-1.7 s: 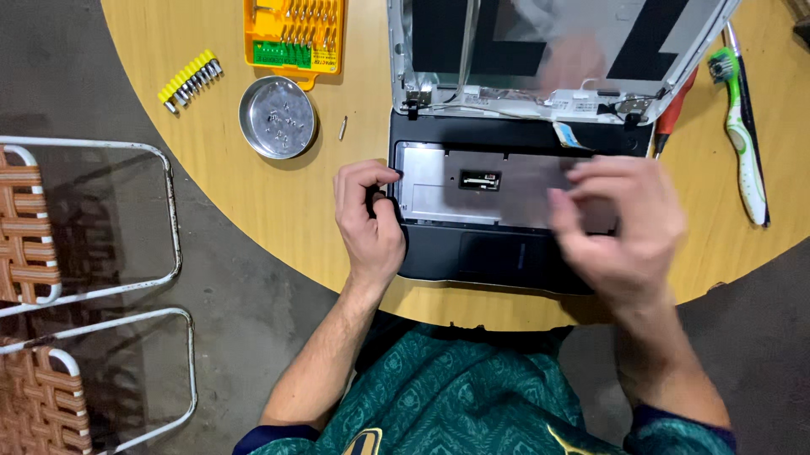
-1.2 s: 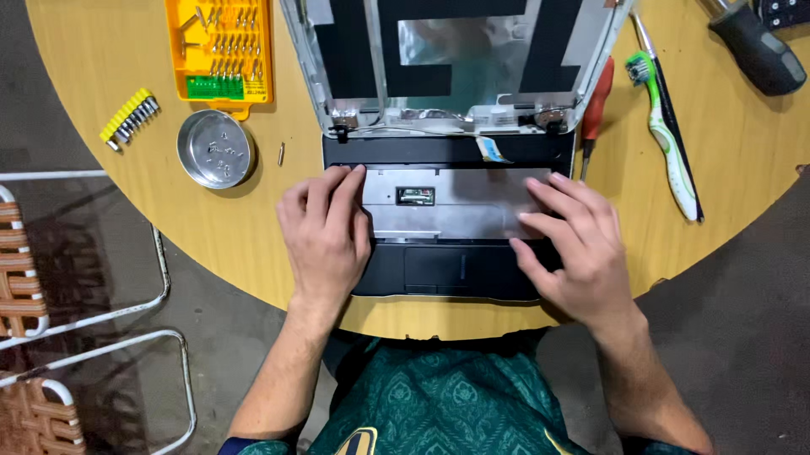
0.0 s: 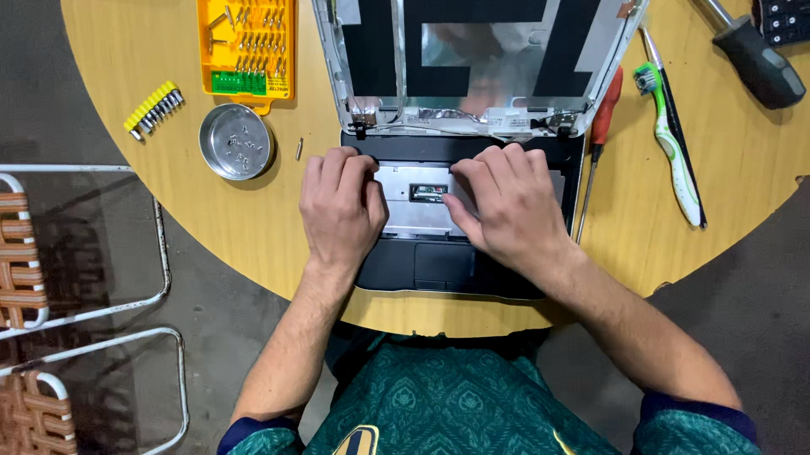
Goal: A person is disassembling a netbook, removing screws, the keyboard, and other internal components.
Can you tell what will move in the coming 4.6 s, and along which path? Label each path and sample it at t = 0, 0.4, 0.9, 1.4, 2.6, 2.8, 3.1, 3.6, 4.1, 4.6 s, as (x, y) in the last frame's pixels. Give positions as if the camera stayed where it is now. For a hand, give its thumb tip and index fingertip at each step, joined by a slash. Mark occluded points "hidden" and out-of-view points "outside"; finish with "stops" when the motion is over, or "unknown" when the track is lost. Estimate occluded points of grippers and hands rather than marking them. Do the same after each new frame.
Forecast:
screwdriver with dark gray handle: (743, 44) (743, 44) (743, 44) (743, 44) (743, 44) (743, 44) (752, 40) (783, 192) (505, 90) (497, 92)
left hand: (363, 173)/(374, 171) (360, 168)/(374, 167) (373, 169)/(388, 172) (390, 162)/(394, 170) (395, 176)/(382, 180) (384, 171)/(390, 165) (401, 169)/(403, 167) stops
right hand: (448, 198)/(454, 170) (446, 196)/(458, 172) (445, 195)/(459, 176) (447, 197)/(461, 178) (585, 147)/(614, 156) (658, 107)/(668, 123) (741, 66)/(799, 42) outside (493, 83)/(561, 24) (474, 93)/(553, 35)

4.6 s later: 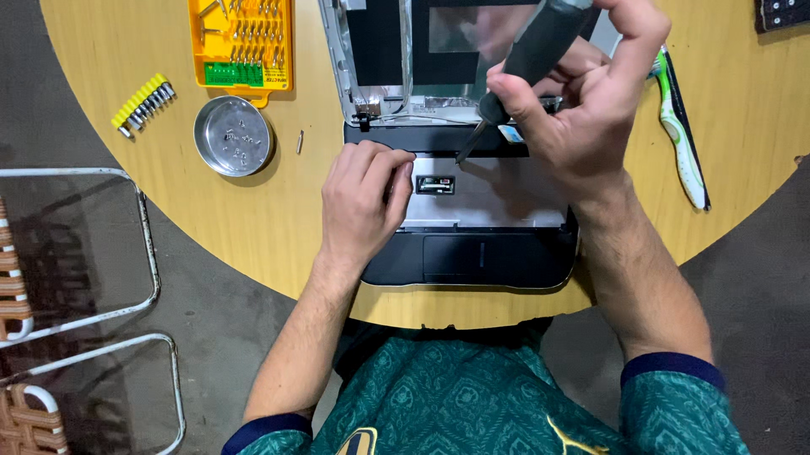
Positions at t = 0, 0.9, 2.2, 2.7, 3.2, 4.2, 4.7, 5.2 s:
screwdriver with dark gray handle: (516, 76) (500, 85) (560, 72) (569, 118) (571, 139) (680, 153) (742, 190) (756, 193)
left hand: (406, 163)/(408, 159) (407, 163)/(409, 159) (429, 164)/(428, 158) (429, 164)/(427, 156) (429, 165)/(429, 155) (454, 187)/(447, 172) (465, 213)/(440, 187) (455, 227)/(442, 187)
right hand: (493, 77)/(580, 13) (483, 98)/(545, 8) (581, 36)/outside (570, 95)/(677, 83) (588, 124)/(679, 123) (734, 140)/(785, 142) (804, 186)/outside outside

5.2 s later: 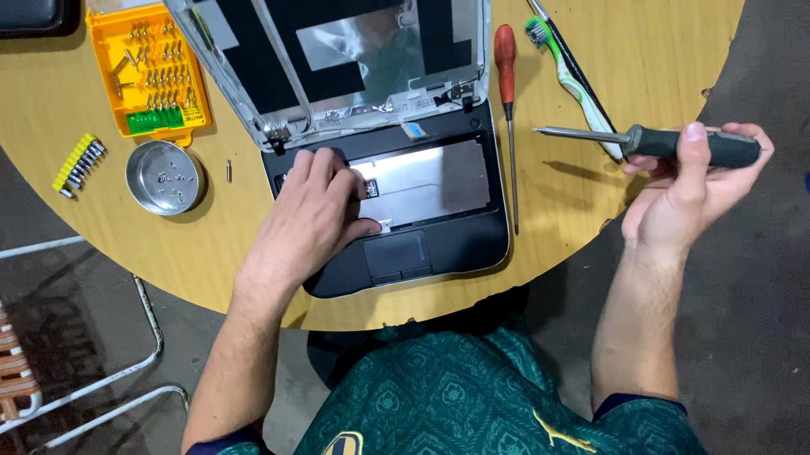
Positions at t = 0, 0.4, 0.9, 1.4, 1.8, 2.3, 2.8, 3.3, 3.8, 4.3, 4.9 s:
screwdriver with dark gray handle: (651, 142) (649, 139) (644, 126) (614, 123) (592, 122) (600, 126) stops
green and white toothbrush: (575, 86) (575, 86) (573, 83) (577, 76) (571, 68) stops
thin black paintbrush: (573, 68) (573, 68) (573, 65) (603, 53) (607, 45) stops
left hand: (379, 229)/(354, 194) (377, 233)/(361, 207) (361, 229)/(348, 207) (353, 219)/(346, 203) (359, 234)/(362, 223) (322, 245)/(283, 217) (353, 287)/(271, 219) (350, 284)/(271, 221) (348, 282)/(272, 222) (350, 285)/(275, 223) (350, 286)/(280, 226)
right hand: (696, 127)/(723, 137) (694, 128)/(720, 140) (660, 129)/(707, 142) (612, 141)/(670, 139) (586, 152)/(630, 137) (419, 240)/(418, 214) (339, 248)/(347, 203) (331, 227)/(355, 207) (345, 206)/(355, 207) (341, 217)/(336, 205) (298, 223)/(285, 195)

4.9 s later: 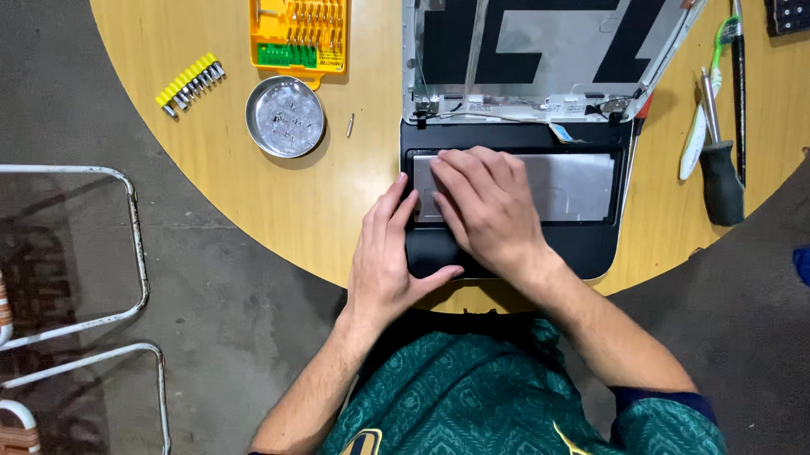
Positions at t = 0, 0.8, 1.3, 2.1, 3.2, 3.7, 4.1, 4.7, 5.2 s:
silver metal cover plate: (513, 188) (513, 189) (515, 188) (507, 188) (509, 191) (511, 197) (537, 158) (534, 178) (522, 192)
left hand: (461, 266)/(416, 191) (460, 264)/(413, 188) (464, 263)/(398, 180) (457, 241)/(401, 171) (419, 208)/(408, 173) (418, 203)/(391, 167) (417, 168)/(418, 210) (460, 211)/(457, 176) (456, 226)/(451, 181)
right hand: (435, 192)/(432, 162) (435, 208)/(425, 182) (513, 232)/(531, 183) (514, 239)/(518, 190) (521, 246)/(533, 196) (632, 220)/(627, 215) (687, 183)/(696, 157) (641, 227)/(633, 220) (609, 234)/(615, 210)

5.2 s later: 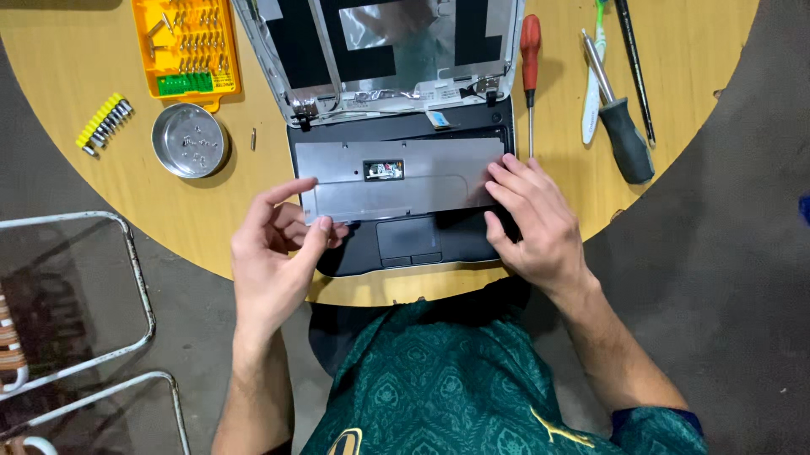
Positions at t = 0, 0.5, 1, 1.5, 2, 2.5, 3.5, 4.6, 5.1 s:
silver metal cover plate: (401, 179) (402, 182) (400, 184) (428, 212) (431, 246) (398, 245) (303, 290) (114, 50) (21, 47)
left hand: (324, 221)/(310, 179) (319, 206)/(332, 216) (312, 213)/(326, 225) (319, 237)/(335, 236) (302, 232)/(313, 223) (273, 232)/(271, 228) (196, 275)/(204, 267) (111, 150)/(85, 130) (98, 180)/(61, 164)
right hand: (486, 209)/(484, 184) (471, 210)/(481, 184) (472, 212)/(480, 185) (519, 206)/(569, 162) (558, 235)/(552, 243) (547, 237)/(558, 249) (418, 304)/(411, 257) (454, 206)/(457, 191) (452, 216)/(459, 203)

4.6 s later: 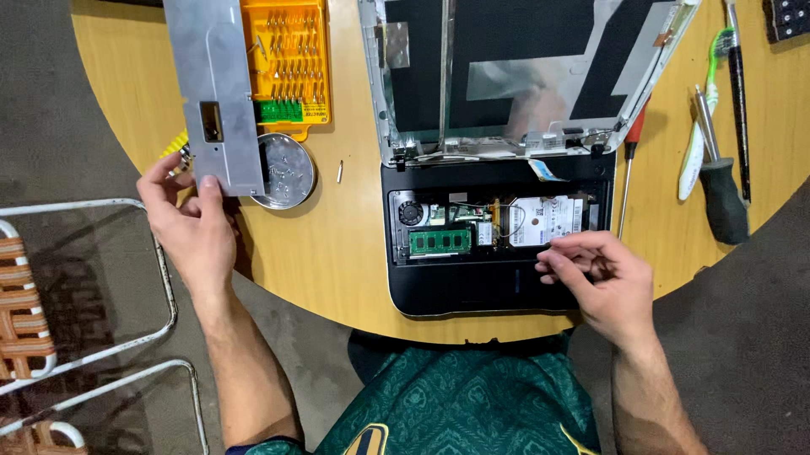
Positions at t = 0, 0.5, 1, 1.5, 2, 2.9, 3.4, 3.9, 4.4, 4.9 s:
silver metal cover plate: (213, 78) (133, 81) (740, 163) outside outside outside outside outside hidden hidden
left hand: (204, 181)/(180, 160) (200, 219)/(164, 201) (656, 306)/(638, 274) (697, 300)/(705, 294) (698, 303)/(705, 295) (696, 313)/(702, 306) (686, 315)/(698, 309) (632, 326)/(647, 322) (476, 289)/(481, 268) (452, 246)/(464, 228)
right hand: (551, 262)/(554, 246) (556, 278)/(564, 264) (723, 241)/(708, 244) outside outside outside outside outside (533, 300)/(547, 259) (498, 301)/(514, 253)

